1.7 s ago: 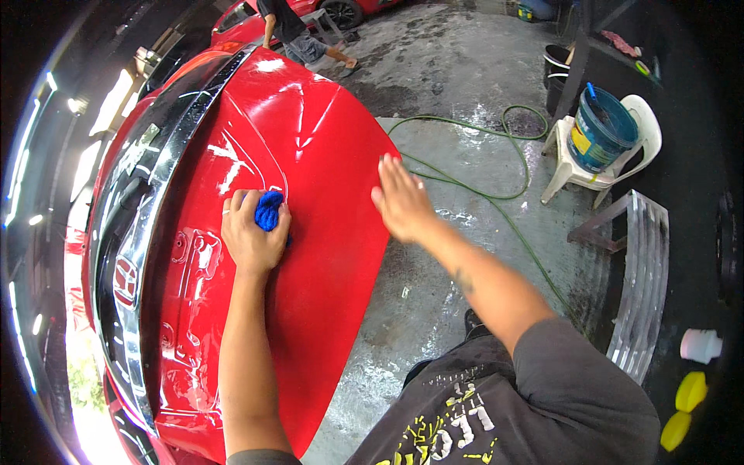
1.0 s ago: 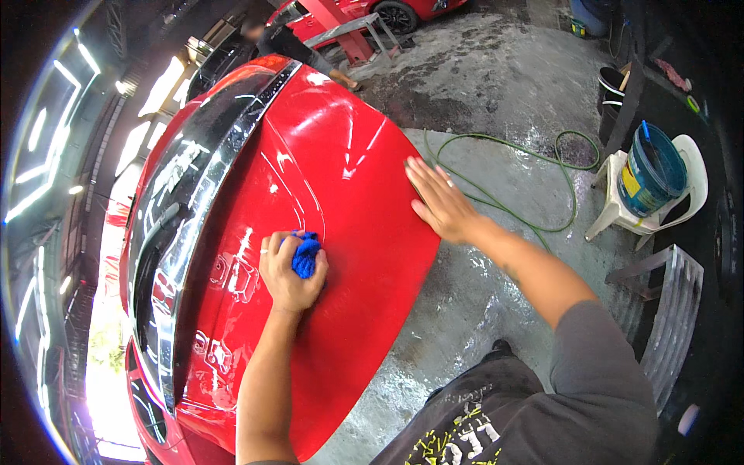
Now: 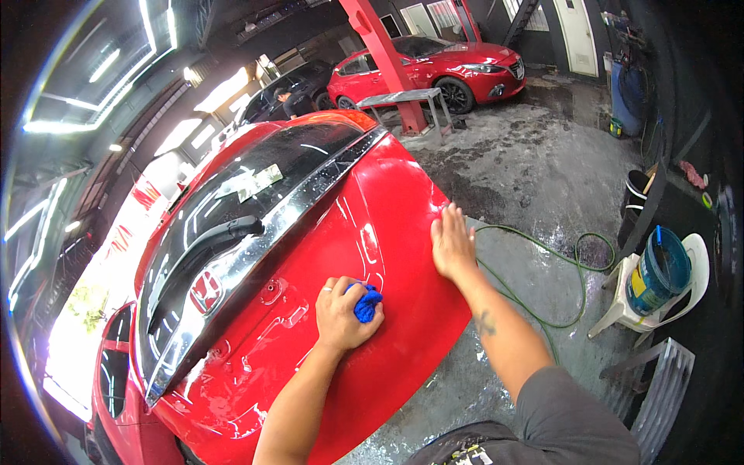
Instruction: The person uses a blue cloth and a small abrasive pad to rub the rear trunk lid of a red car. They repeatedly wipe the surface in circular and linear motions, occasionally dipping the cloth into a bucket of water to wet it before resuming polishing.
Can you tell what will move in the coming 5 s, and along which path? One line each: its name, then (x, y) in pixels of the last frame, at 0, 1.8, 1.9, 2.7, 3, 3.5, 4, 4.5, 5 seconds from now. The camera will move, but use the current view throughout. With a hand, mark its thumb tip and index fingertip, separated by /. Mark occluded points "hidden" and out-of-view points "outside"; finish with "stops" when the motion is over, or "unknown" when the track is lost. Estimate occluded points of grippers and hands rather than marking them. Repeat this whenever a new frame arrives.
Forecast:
blue microfiber cloth: (366, 303) (346, 297) (354, 292) (350, 296) (350, 295) (355, 297) (350, 298) (358, 291) (372, 282)
small gray abrasive pad: hidden (421, 262) (421, 261) (433, 245) (430, 260) (448, 208) (435, 199) (430, 358) (443, 326)
left hand: (377, 305)/(367, 295) (362, 291)/(351, 285) (366, 287)/(355, 281) (363, 294)/(353, 285) (359, 297)/(349, 288) (361, 298)/(353, 289) (359, 296)/(351, 287) (365, 291)/(355, 281) (377, 289)/(364, 271)
right hand: (434, 222)/(447, 208) (408, 295)/(416, 263) (427, 264)/(437, 236) (413, 272)/(424, 243) (406, 282)/(419, 250) (448, 239)/(445, 213) (439, 223)/(435, 201) (406, 377)/(422, 348) (433, 353)/(454, 331)

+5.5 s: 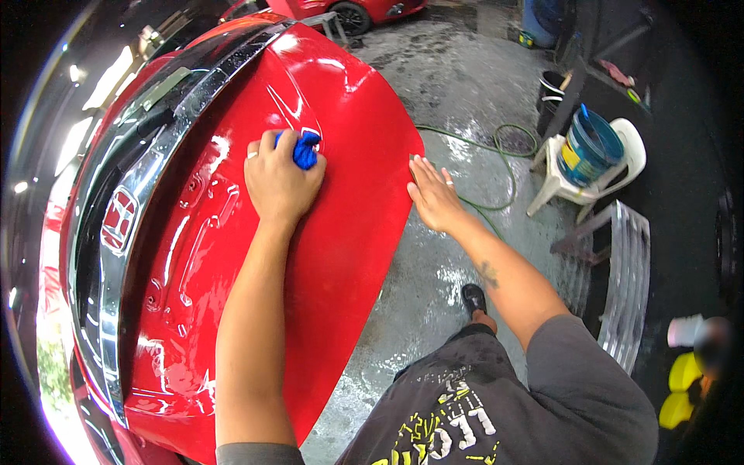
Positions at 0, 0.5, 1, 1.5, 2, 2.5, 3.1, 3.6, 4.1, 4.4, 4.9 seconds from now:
blue microfiber cloth: (305, 150) (281, 174) (279, 177) (284, 170) (261, 221) (246, 239) (264, 221) (259, 225) (253, 232) (252, 233) (251, 238)
small gray abrasive pad: (396, 158) (398, 128) (399, 121) (363, 77) (334, 142) (301, 237) (386, 153) (398, 205) hidden hidden hidden
left hand: (314, 154)/(299, 140) (290, 176)/(282, 164) (288, 182)/(278, 169) (299, 172)/(288, 144) (273, 215)/(258, 214) (263, 228)/(244, 231) (272, 218)/(253, 216) (270, 219)/(250, 215) (266, 222)/(246, 219) (264, 224)/(245, 218) (262, 235)/(249, 231)
right hand: (412, 186)/(416, 162) (413, 161)/(401, 134) (406, 146)/(392, 120) (365, 94)/(357, 78) (356, 135)/(359, 117) (300, 281)/(290, 240) (355, 187)/(370, 158) (373, 244)/(387, 212) (370, 265)/(385, 231) (386, 201)/(399, 173) (383, 121)/(382, 102)

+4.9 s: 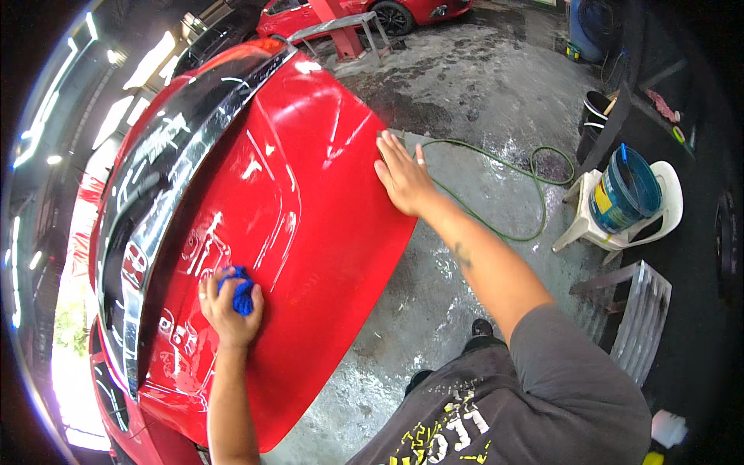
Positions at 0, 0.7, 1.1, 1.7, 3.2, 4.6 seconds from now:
blue microfiber cloth: (241, 292) (407, 189) (476, 178) (628, 178) (608, 120) (262, 174)
small gray abrasive pad: hidden hidden (617, 243) hidden (644, 200) (356, 146)
left hand: (251, 289)/(239, 286) (417, 193)/(414, 183) (473, 157)/(474, 163) (624, 189)/(628, 175) (616, 119)/(612, 118) (274, 191)/(261, 161)
right hand: (376, 173)/(380, 147) (573, 264)/(572, 264) (619, 244)/(627, 246) (628, 207)/(628, 192) (648, 201)/(646, 190) (354, 164)/(352, 143)

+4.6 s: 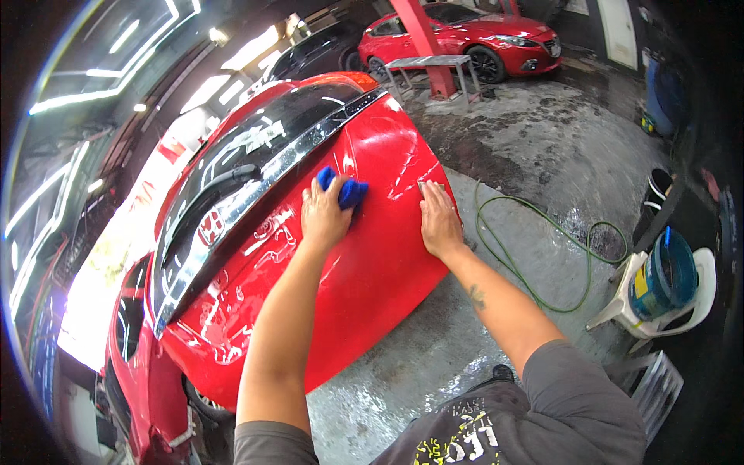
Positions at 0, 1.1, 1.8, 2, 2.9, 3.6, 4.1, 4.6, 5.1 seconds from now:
blue microfiber cloth: (344, 189) (345, 201) (337, 207) (340, 202) (335, 206) (339, 202) (339, 226) (333, 236) (329, 238)
small gray abrasive pad: (425, 187) hidden hidden hidden (432, 167) (441, 183) (422, 272) hidden hidden
left hand: (350, 206)/(345, 179) (355, 219)/(351, 187) (345, 221)/(341, 190) (348, 217)/(344, 185) (342, 221)/(337, 191) (347, 217)/(340, 186) (338, 246)/(338, 219) (338, 255)/(332, 226) (339, 257)/(331, 229)
right hand: (420, 202)/(424, 184) (403, 210)/(420, 188) (401, 212)/(414, 187) (436, 170)/(442, 158) (435, 194)/(433, 168) (435, 198)/(439, 182) (389, 297)/(407, 271) (414, 301)/(434, 281) (419, 290)/(439, 270)

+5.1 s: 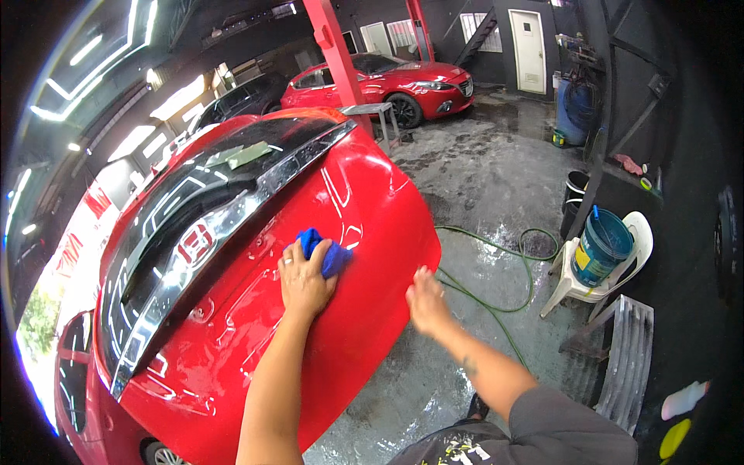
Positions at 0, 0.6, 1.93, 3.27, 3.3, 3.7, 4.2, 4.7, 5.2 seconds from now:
blue microfiber cloth: (324, 252) (319, 258) (323, 256) (327, 252) (328, 253) (323, 256) (312, 262) (307, 270) (303, 263)
left hand: (334, 272)/(328, 242) (325, 277)/(320, 246) (331, 278)/(324, 244) (335, 275)/(328, 241) (334, 275)/(327, 241) (327, 276)/(323, 243) (319, 282)/(316, 247) (312, 291)/(306, 257) (313, 281)/(302, 250)
right hand: (408, 296)/(420, 277) (396, 328)/(404, 302) (411, 282)/(421, 260) (416, 270)/(428, 247) (411, 277)/(424, 253) (417, 252)/(428, 238) (418, 267)/(420, 243) (414, 250)/(411, 224) (379, 249)/(376, 224)

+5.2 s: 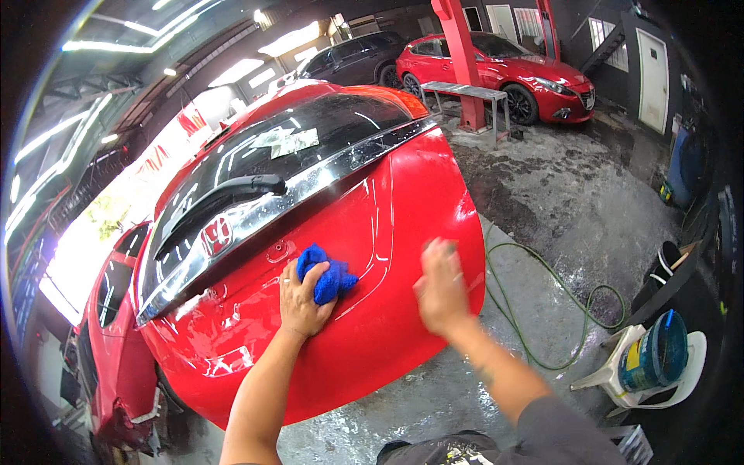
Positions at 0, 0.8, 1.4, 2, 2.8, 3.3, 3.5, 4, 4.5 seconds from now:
blue microfiber cloth: (327, 274) (336, 278) (232, 326) (228, 329) (286, 321) (358, 246) (362, 245) stops
small gray abrasive pad: hidden hidden (294, 358) (314, 348) (434, 248) (416, 217) (420, 198) (425, 154) (417, 169)
left hand: (333, 293)/(328, 263) (344, 292)/(328, 280) (244, 334)/(227, 325) (242, 336)/(225, 323) (303, 330)/(284, 321) (377, 258)/(368, 245) (380, 255)/(372, 244) stops
right hand: (417, 284)/(425, 253) (352, 341)/(361, 311) (290, 383)/(288, 354) (310, 372)/(309, 344) (425, 273)/(427, 249) (398, 252)/(402, 221) (402, 237)/(405, 205) (403, 187)/(407, 159) (400, 204)/(404, 174)

